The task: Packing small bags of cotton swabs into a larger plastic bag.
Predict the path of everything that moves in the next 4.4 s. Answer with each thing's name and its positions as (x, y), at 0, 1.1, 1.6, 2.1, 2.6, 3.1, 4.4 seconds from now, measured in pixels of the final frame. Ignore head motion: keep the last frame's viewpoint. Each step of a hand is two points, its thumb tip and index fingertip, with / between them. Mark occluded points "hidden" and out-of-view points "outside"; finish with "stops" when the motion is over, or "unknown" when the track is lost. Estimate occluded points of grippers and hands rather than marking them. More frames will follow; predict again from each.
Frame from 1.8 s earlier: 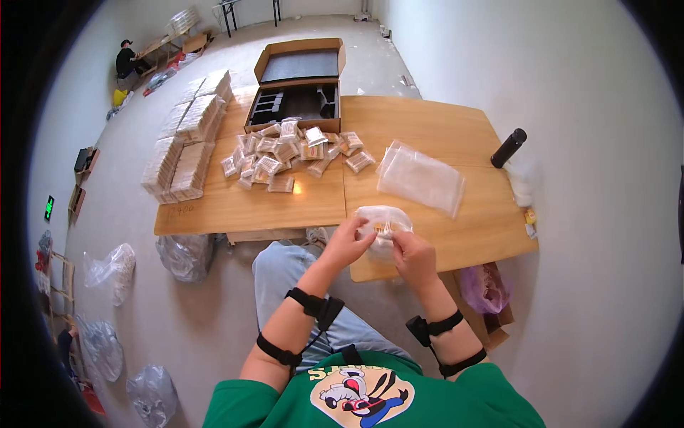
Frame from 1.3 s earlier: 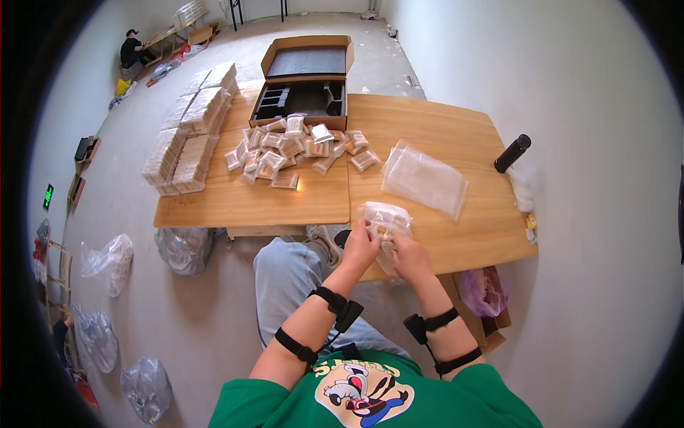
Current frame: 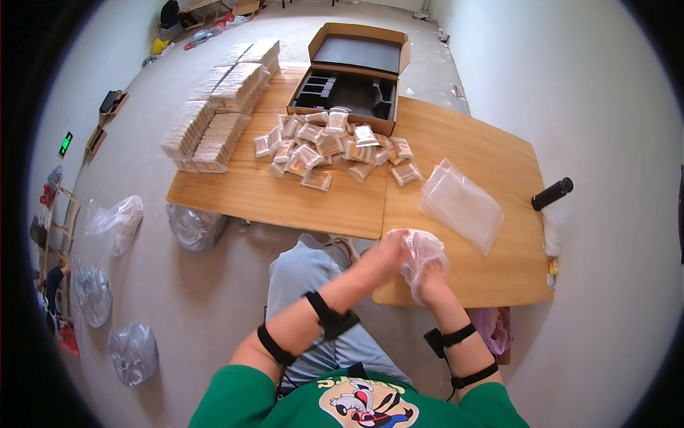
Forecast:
small cotton swab packet: (316, 180) (378, 219) (450, 278) hidden hidden hidden hidden
small cotton swab packet: (306, 158) (306, 158) (306, 158) (306, 158) (306, 158) (306, 158) (430, 275)
left hand: (404, 248)/(404, 238) (373, 217)/(375, 208) (429, 277)/(431, 268) (425, 276)/(431, 265) (432, 273)/(432, 267) (401, 216)/(400, 215) (406, 276)/(405, 252)
right hand: (406, 264)/(415, 236) (417, 274)/(414, 259) (448, 284)/(447, 276) (433, 268)/(434, 255) (454, 272)/(451, 258) (459, 277)/(457, 267) (441, 300)/(448, 286)

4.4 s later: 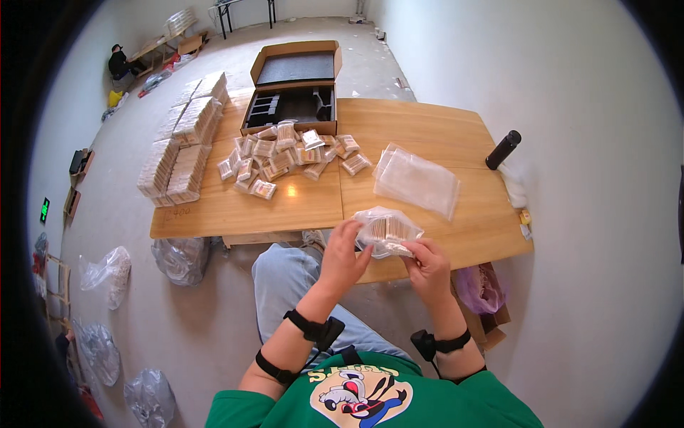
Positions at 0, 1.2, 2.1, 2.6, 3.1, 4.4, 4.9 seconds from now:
large clear plastic bag: (386, 230) (382, 229) (384, 231) (386, 232) (380, 229) (391, 262) (375, 231)
small cotton swab packet: (263, 189) (263, 189) (281, 199) (392, 236) hidden hidden hidden
small cotton swab packet: hidden hidden hidden hidden hidden (291, 169) (324, 224)
left hand: (368, 247)/(361, 224) (391, 250)/(390, 241) (277, 200)/(273, 195) (377, 241)/(388, 227) (391, 245)/(397, 237) (296, 184)/(292, 181) (325, 224)/(326, 220)
right hand: (405, 260)/(406, 245) (374, 243)/(374, 222) (373, 239)/(373, 220) (415, 241)/(425, 228) (409, 236)/(408, 238) (418, 262)/(418, 258) (400, 246)/(394, 242)

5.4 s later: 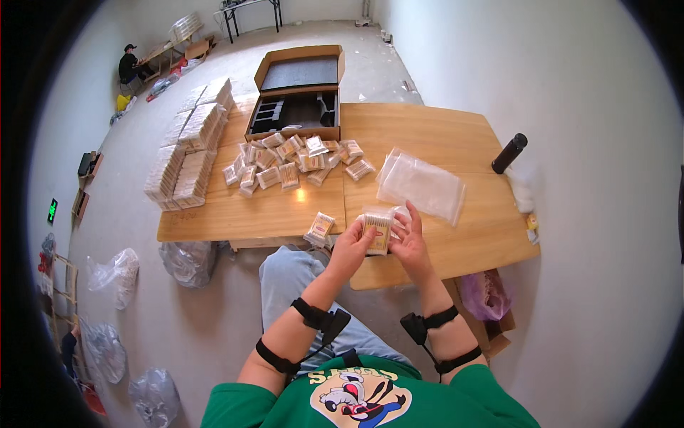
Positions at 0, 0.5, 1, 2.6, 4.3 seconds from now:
small cotton swab packet: (320, 228) (320, 228) (320, 228) (330, 210) hidden
small cotton swab packet: (376, 232) (397, 231) (408, 215) (378, 232) hidden
left hand: (373, 227)/(378, 225) (374, 228)/(373, 219) (370, 236)/(379, 230) (325, 212)/(327, 204) (305, 184)/(291, 166)
right hand: (389, 241)/(407, 204) (392, 244)/(396, 216) (409, 221)/(409, 210) (396, 240)/(394, 220) (396, 216)/(401, 216)

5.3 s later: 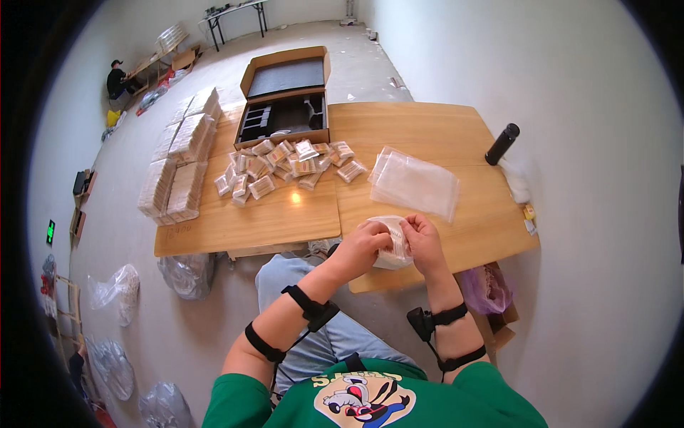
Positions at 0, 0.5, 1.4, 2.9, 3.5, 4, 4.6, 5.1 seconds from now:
large clear plastic bag: (389, 241) (392, 252) (382, 248) (375, 236) (381, 235) (388, 240) (390, 242) (389, 236)
small cotton swab packet: (262, 187) (262, 187) (265, 188) (378, 233) (389, 234) (380, 239) (383, 241) hidden
small cotton swab packet: (306, 150) (306, 150) (306, 150) (306, 150) (306, 150) (306, 150) (312, 178) (391, 230)
left hand: (379, 248)/(390, 244) (387, 266)/(399, 248) (259, 196)/(256, 181) (369, 260)/(382, 239) (381, 245)/(383, 230) (320, 193)/(319, 181) (306, 189)/(306, 181) (376, 247)/(384, 234)
right hand: (403, 220)/(403, 223) (412, 233)/(411, 237) (396, 237)/(400, 237) (384, 249)/(394, 232) (400, 227)/(402, 227) (395, 237)/(399, 235) (398, 240)/(401, 235) (405, 224)/(405, 222)

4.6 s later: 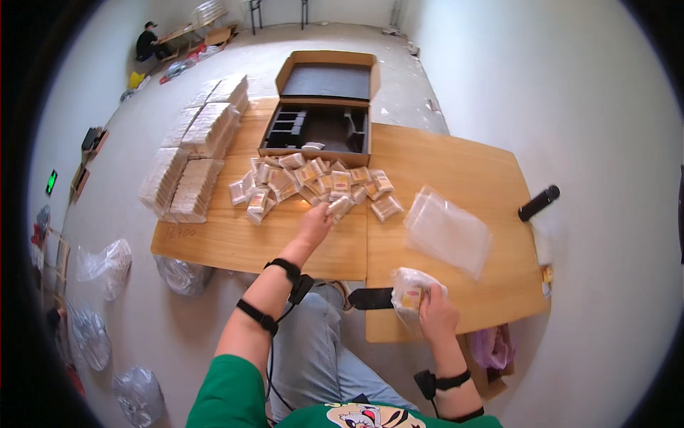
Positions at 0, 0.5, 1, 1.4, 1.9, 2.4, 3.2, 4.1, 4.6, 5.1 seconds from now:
small cotton swab packet: (340, 208) (430, 296) (421, 295) (413, 297) (403, 298) (404, 293) hidden hidden hidden hidden
small cotton swab packet: (341, 183) (341, 183) (341, 183) (341, 183) (338, 190) (380, 223) (425, 297) (409, 283) hidden hidden
left hand: (330, 217)/(332, 207) (406, 307)/(418, 295) (430, 313)/(432, 306) (427, 309)/(427, 303) (342, 202)/(340, 176) (372, 233)/(368, 217) (411, 305)/(418, 292) (385, 283)/(389, 269) (403, 279)/(407, 261) (429, 272)/(430, 255)
right hand: (425, 295)/(430, 291) (438, 283)/(438, 280) (445, 285)/(447, 284) (437, 287)/(441, 283) (423, 291)/(428, 287) (423, 282)/(428, 279) (439, 286)/(441, 284) (431, 285)/(436, 286) (424, 302)/(426, 295) (422, 294)/(426, 288)

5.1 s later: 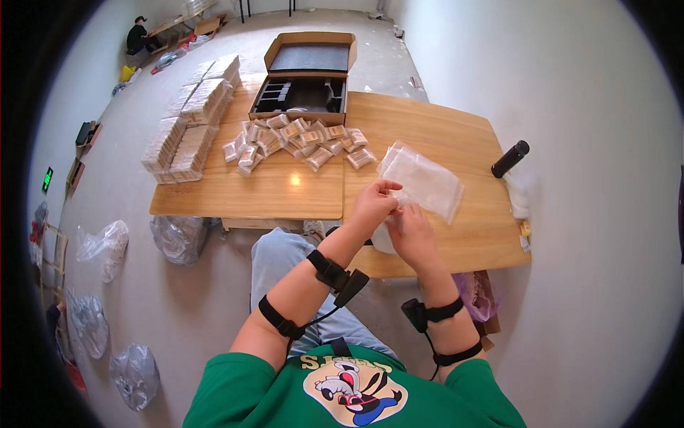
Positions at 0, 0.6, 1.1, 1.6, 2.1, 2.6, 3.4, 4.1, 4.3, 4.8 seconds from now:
large clear plastic bag: (389, 225) (411, 233) (381, 240) (389, 246) (373, 249) (366, 250) (390, 243) (377, 243) (377, 248) (386, 250)
left hand: (396, 200)/(397, 187) (363, 222)/(361, 216) (356, 224)/(342, 216) (363, 226)/(357, 219) (402, 254)/(398, 229) (389, 253)/(383, 229) (372, 241)/(351, 228) (360, 236)/(341, 224) (357, 241)/(341, 230) (361, 240)/(353, 234)
right hand: (390, 219)/(394, 215) (444, 237)/(443, 234) (418, 226)/(407, 229) (420, 234)/(417, 238) (406, 239)/(408, 241) (399, 234)/(399, 238) (422, 240)/(424, 237) (405, 236)/(406, 225) (405, 239)/(406, 232) (418, 244)/(418, 238)

